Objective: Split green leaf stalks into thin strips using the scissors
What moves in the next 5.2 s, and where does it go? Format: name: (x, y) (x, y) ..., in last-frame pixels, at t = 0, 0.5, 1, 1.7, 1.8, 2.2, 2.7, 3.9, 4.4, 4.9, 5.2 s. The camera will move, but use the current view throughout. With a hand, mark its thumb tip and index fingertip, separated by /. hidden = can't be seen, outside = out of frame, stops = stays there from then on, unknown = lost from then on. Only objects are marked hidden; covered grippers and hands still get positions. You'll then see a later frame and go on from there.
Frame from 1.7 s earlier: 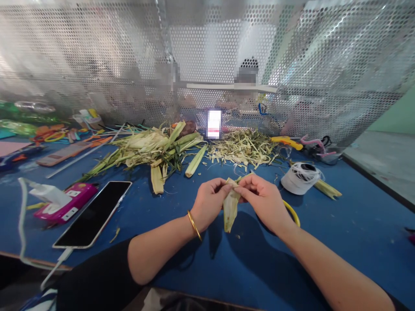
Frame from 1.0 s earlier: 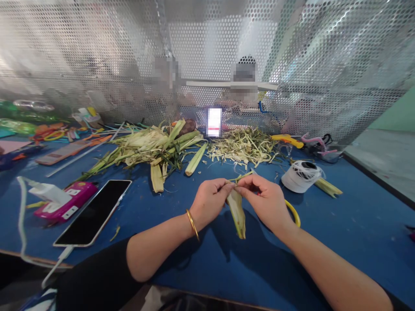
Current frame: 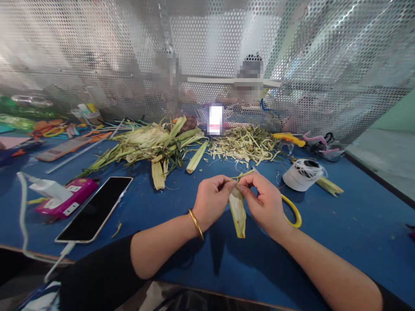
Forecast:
pale green husk leaf: (237, 210) (237, 209) (233, 206) (226, 202) (226, 202) (230, 191) (230, 189) (227, 199) (341, 195) (266, 178) (234, 185)
left hand: (235, 182)/(236, 192) (236, 180)/(237, 189) (232, 179)/(231, 190) (227, 175)/(227, 189) (227, 175)/(228, 187) (227, 173)/(228, 181) (224, 171)/(226, 177) (231, 171)/(229, 179) (223, 172)/(226, 172) (249, 179)/(246, 177) (237, 177)/(235, 180)
right hand: (241, 185)/(240, 191) (240, 186)/(238, 191) (235, 184)/(237, 188) (227, 189)/(230, 196) (230, 189)/(231, 194) (226, 194)/(231, 197) (221, 197)/(227, 199) (222, 202)/(226, 209) (331, 197)/(332, 205) (267, 186)/(271, 203) (228, 185)/(234, 198)

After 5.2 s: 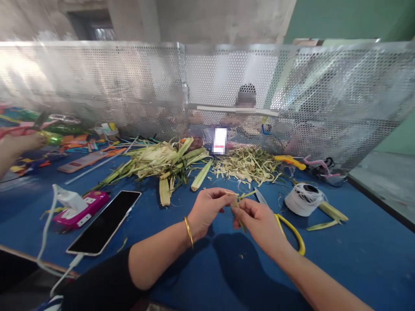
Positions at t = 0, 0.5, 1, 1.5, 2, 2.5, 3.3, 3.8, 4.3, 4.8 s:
pale green husk leaf: (236, 206) (226, 204) (226, 206) (230, 193) (231, 193) (236, 196) (246, 195) (239, 192) (230, 190) (233, 193)
left hand: (239, 198)/(237, 200) (227, 189)/(228, 197) (230, 195)/(231, 202) (242, 203)/(234, 212) (237, 203)/(236, 208) (240, 207)/(238, 210) (243, 214)/(238, 211) (240, 208)/(235, 209) (240, 204)/(233, 211) (241, 209)/(234, 210)
right hand: (230, 205)/(236, 218) (228, 213)/(227, 225) (235, 220)/(228, 219) (241, 216)/(233, 215) (239, 210)/(238, 213) (238, 210)/(242, 205) (237, 212)/(239, 211) (237, 210)/(239, 213) (240, 211)/(236, 209) (240, 211)/(236, 213)

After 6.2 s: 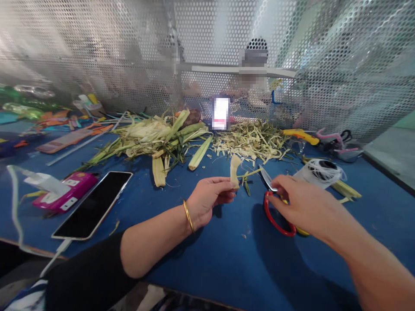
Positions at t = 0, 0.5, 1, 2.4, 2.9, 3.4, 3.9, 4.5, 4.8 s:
pale green husk leaf: (234, 170) (233, 171) (230, 164) (233, 171) (222, 160) (211, 152) (231, 170) (238, 177) (241, 177)
red and yellow handled scissors: (277, 200) (288, 204) (288, 200) (285, 194) (290, 226) (310, 231) stops
left hand: (237, 186)/(236, 185) (232, 183)/(233, 179) (227, 179)/(230, 170) (231, 185)/(235, 178) (224, 172)/(223, 169) (215, 163)/(213, 161) (235, 182)/(232, 181) (246, 191)/(239, 193) (245, 188)/(241, 192)
right hand: (270, 197)/(274, 195) (298, 217)/(292, 196) (279, 215)/(278, 183) (276, 195)/(276, 182) (291, 219)/(301, 228) (231, 189)/(218, 172) (246, 195)/(240, 190) (248, 193)/(242, 197) (248, 190)/(246, 196)

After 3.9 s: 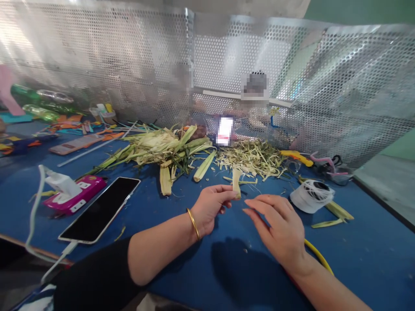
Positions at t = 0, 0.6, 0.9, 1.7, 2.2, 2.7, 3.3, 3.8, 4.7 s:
pale green husk leaf: (236, 183) (242, 190) (245, 191) (241, 190) (243, 191) (248, 193) (244, 193) stops
left hand: (239, 195)/(236, 194) (250, 203)/(243, 205) (249, 201)/(245, 204) (247, 202)/(243, 204) (251, 202)/(246, 206) (249, 202)/(250, 206) (253, 202)/(248, 206) (252, 202)/(247, 206) (247, 201)/(245, 205)
right hand: (250, 207)/(245, 202) (251, 205)/(246, 209) (251, 203)/(249, 209) (250, 205)/(245, 205) (249, 203)/(248, 207) (253, 203)/(252, 208) (252, 204)/(253, 205) (253, 203)/(250, 207) (252, 204)/(247, 202)

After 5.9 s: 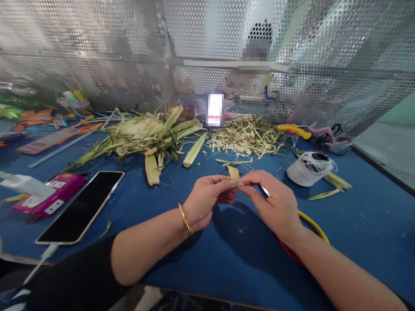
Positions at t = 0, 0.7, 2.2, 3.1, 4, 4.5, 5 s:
pale green husk leaf: (235, 175) (239, 181) (236, 180) (236, 180) (240, 182) (237, 183) (236, 184)

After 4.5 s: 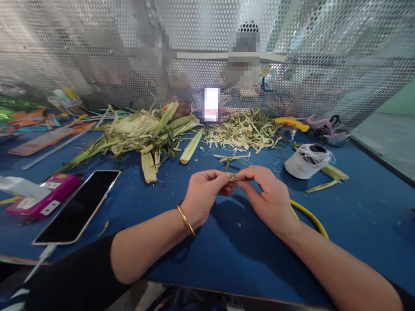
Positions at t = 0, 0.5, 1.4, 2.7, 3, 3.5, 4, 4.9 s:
pale green husk leaf: (233, 178) (233, 179) (236, 178) (233, 178) (233, 177) (230, 170) (232, 176) (236, 178)
red and yellow handled scissors: (299, 212) (299, 212) (299, 212) hidden (282, 205) (276, 212) (271, 213) (266, 185)
left hand: (235, 174)/(235, 182) (234, 175)/(234, 181) (237, 176)/(235, 180) (241, 179)/(234, 184) (239, 179)/(234, 181) (233, 173)/(230, 174) (236, 179)/(232, 180) (241, 178)/(233, 180)

